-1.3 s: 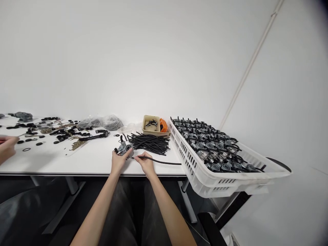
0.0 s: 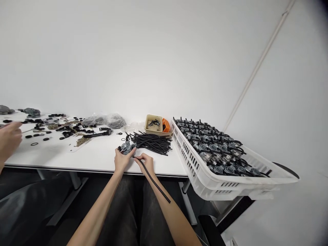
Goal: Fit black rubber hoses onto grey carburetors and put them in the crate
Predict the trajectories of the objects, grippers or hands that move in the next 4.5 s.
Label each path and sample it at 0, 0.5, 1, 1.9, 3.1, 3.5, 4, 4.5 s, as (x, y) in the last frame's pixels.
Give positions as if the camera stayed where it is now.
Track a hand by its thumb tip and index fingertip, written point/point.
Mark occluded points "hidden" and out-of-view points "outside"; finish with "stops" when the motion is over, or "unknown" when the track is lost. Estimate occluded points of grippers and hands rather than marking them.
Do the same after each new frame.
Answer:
grey carburetor: (127, 148) (127, 149) (132, 152) (135, 154) (134, 157) (134, 159) (134, 158) (136, 156)
long black rubber hose: (153, 179) (158, 160) (149, 150) (144, 148) (129, 146) (125, 150) (126, 157) (128, 154)
left hand: (135, 149)/(124, 149) (133, 148)/(123, 147) (134, 147)/(131, 147) (136, 150)/(134, 149) (128, 147)/(134, 150) (131, 148)/(135, 151) (133, 149)/(138, 151) (134, 149)/(137, 148)
right hand: (136, 158)/(138, 160) (140, 155)/(141, 151) (141, 153)/(144, 153) (139, 155)/(145, 150) (136, 163)/(140, 147) (136, 167)/(139, 147) (137, 163)/(140, 146) (140, 157)/(142, 145)

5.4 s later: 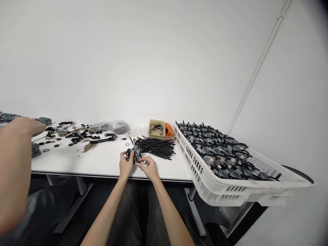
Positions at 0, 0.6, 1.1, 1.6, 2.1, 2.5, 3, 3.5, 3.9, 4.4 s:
grey carburetor: (135, 155) (137, 156) (136, 156) (139, 158) (138, 160) (139, 165) (140, 167) (140, 166) (139, 157) (141, 157)
long black rubber hose: (129, 152) (130, 153) (130, 154) (132, 154) (132, 155) (141, 153) (144, 156) (145, 155) stops
left hand: (133, 152)/(129, 152) (135, 153)/(131, 153) (135, 153)/(130, 153) (137, 153)/(134, 154) (135, 152)/(135, 155) (139, 156)/(141, 155) (140, 158)/(141, 156) (140, 157)/(143, 156) (135, 151)/(135, 153) (138, 154)/(138, 154)
right hand: (137, 164)/(138, 161) (144, 161)/(142, 160) (143, 162)/(141, 161) (139, 162)/(144, 151) (139, 161)/(143, 153) (147, 155)/(145, 152) (148, 157)/(146, 157) (148, 156)/(145, 155) (139, 162)/(144, 150) (139, 162)/(147, 150)

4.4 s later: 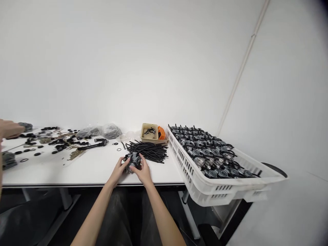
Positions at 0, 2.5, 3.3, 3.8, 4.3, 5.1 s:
grey carburetor: (133, 162) (236, 156) hidden hidden hidden hidden
grey carburetor: hidden hidden hidden (110, 137) (118, 144) (142, 155)
right hand: (131, 168)/(139, 154) (239, 152)/(239, 148) (161, 172)/(152, 169) (150, 156)/(147, 156) (152, 156)/(148, 156) (147, 164)/(148, 148)

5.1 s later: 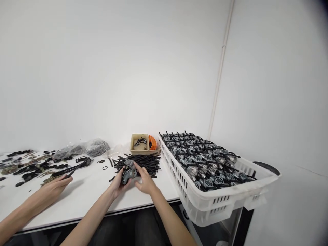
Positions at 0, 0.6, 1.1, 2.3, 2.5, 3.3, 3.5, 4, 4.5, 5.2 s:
grey carburetor: (129, 172) (130, 176) (131, 178) (130, 178) (129, 176) (128, 184) (127, 187) stops
short black rubber hose: hidden hidden hidden (142, 133) (144, 136) (133, 166) (132, 168) stops
right hand: (137, 181)/(136, 162) (132, 182)/(134, 174) (135, 189)/(137, 185) (139, 134)/(140, 134) (140, 137)/(141, 136) (134, 166)/(134, 165) (134, 167)/(133, 166) (133, 169)/(133, 167) stops

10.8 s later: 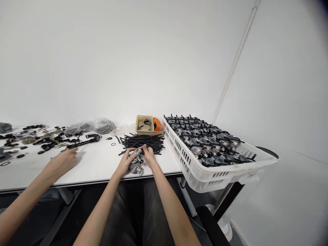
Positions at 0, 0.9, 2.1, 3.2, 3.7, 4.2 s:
right hand: (144, 144)/(139, 150) (140, 147)/(137, 148) (143, 144)/(138, 149) (139, 149)/(138, 147) (138, 149)/(137, 148) (141, 147)/(141, 149)

